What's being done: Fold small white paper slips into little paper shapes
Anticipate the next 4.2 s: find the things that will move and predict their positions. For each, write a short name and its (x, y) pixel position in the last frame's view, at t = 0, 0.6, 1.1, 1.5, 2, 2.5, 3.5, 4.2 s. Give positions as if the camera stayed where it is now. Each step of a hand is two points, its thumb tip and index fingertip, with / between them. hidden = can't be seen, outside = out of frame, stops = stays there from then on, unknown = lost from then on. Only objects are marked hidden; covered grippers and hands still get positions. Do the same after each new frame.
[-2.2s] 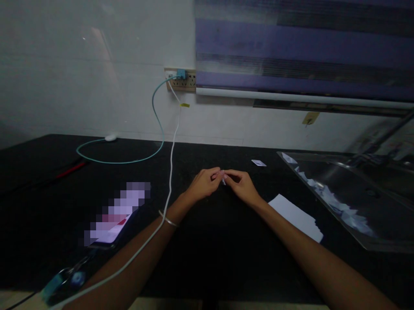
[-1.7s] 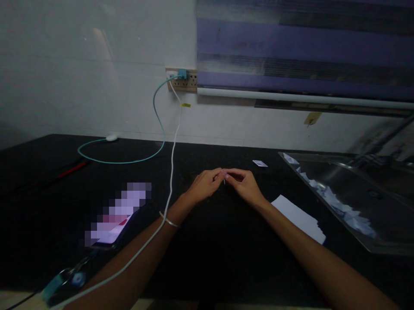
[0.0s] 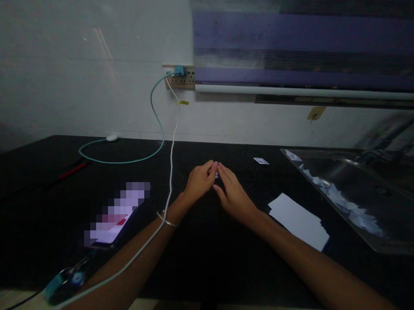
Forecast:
small white folded paper slip: (217, 175) (223, 176) (224, 174) (226, 176) (225, 173) (221, 172) stops
left hand: (217, 165)/(214, 174) (223, 169)/(221, 176) (222, 167)/(224, 172) (224, 170)/(221, 177) (227, 175)/(223, 184) (228, 176)/(222, 187) (225, 173)/(220, 183) (230, 172)/(226, 184)
right hand: (215, 186)/(214, 164) (225, 174)/(225, 175) (224, 174)/(221, 171) (225, 173)/(228, 166) (228, 172)/(232, 166) (223, 175)/(222, 169) (213, 186)/(216, 167) (222, 178)/(222, 171)

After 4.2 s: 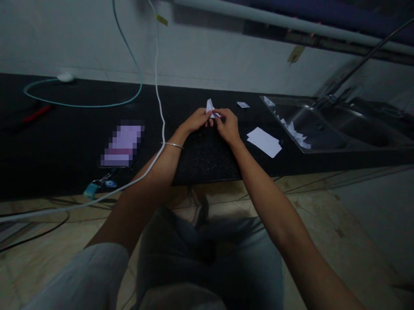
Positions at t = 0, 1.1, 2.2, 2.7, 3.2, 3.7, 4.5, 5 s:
left hand: (219, 108)/(215, 121) (216, 105)/(217, 114) (211, 102)/(206, 114) (215, 104)/(208, 114) (214, 101)/(214, 107) (215, 102)/(214, 107) (216, 104)/(213, 119) (214, 103)/(213, 111)
right hand: (212, 114)/(211, 109) (213, 112)/(214, 118) (215, 112)/(215, 120) (216, 110)/(213, 116) (219, 107)/(219, 111) (219, 106)/(218, 108) (220, 104)/(219, 108) (221, 109)/(221, 110)

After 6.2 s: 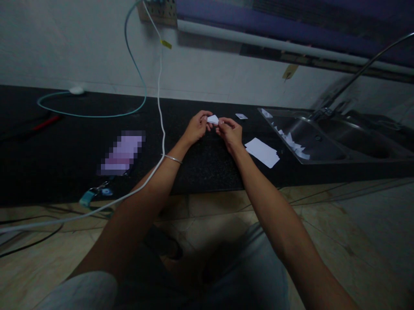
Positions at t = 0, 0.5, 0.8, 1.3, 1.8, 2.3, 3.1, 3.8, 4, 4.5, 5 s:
left hand: (211, 115)/(213, 116) (216, 119)/(213, 125) (215, 116)/(211, 129) (210, 110)/(212, 125) (212, 115)/(209, 125) (211, 115)/(209, 122) (209, 123)/(209, 119) (211, 126)/(210, 123) (209, 125)/(208, 120) (209, 122)/(209, 117) (215, 126)/(212, 129)
right hand: (217, 120)/(219, 120) (217, 120)/(219, 121) (215, 120)/(218, 121) (217, 119)/(219, 121) (217, 122)/(218, 122) (213, 127)/(216, 126) (214, 127)/(215, 126) (215, 130)/(215, 129) (214, 130)/(214, 130) (212, 132)/(213, 134) (215, 129)/(217, 131)

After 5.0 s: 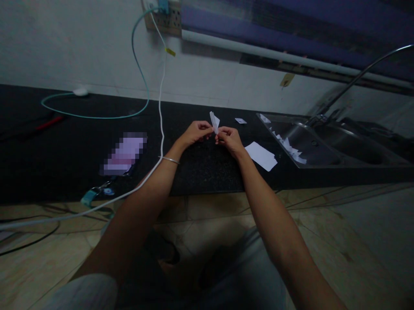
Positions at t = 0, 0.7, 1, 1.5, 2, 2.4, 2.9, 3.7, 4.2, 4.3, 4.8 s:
small white folded paper slip: (215, 122) (207, 119) (209, 121) (211, 121) (212, 125) (209, 126) (207, 131) (209, 138) stops
left hand: (215, 130)/(212, 132) (214, 124)/(209, 126) (215, 125)/(210, 128) (216, 128)/(211, 131) (213, 120)/(211, 126) (210, 122)/(208, 128) (211, 126)/(208, 131) (214, 132)/(211, 138) stops

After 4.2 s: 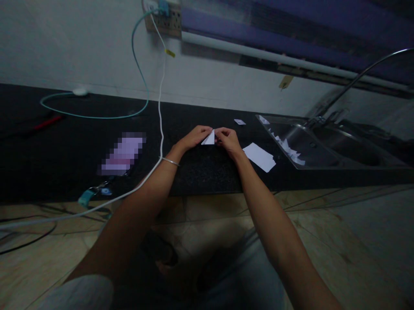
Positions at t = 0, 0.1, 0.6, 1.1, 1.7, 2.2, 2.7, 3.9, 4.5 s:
small white folded paper slip: (210, 139) (210, 139) (208, 137) (207, 137) (208, 138) (208, 136) (210, 135) (218, 127) (214, 123)
left hand: (215, 130)/(210, 138) (215, 131)/(211, 139) (214, 130)/(210, 138) (214, 131)/(210, 140) (216, 130)/(213, 141) (215, 128)/(209, 138) (215, 129)/(212, 138) (212, 125)/(210, 128) (212, 121)/(210, 123)
right hand: (213, 131)/(213, 133) (213, 130)/(214, 133) (213, 133)/(213, 134) (212, 133)/(212, 136) (213, 134)/(213, 136) (216, 128)/(217, 130) (214, 129)/(214, 132) (226, 126)/(226, 128) (220, 125)/(220, 133)

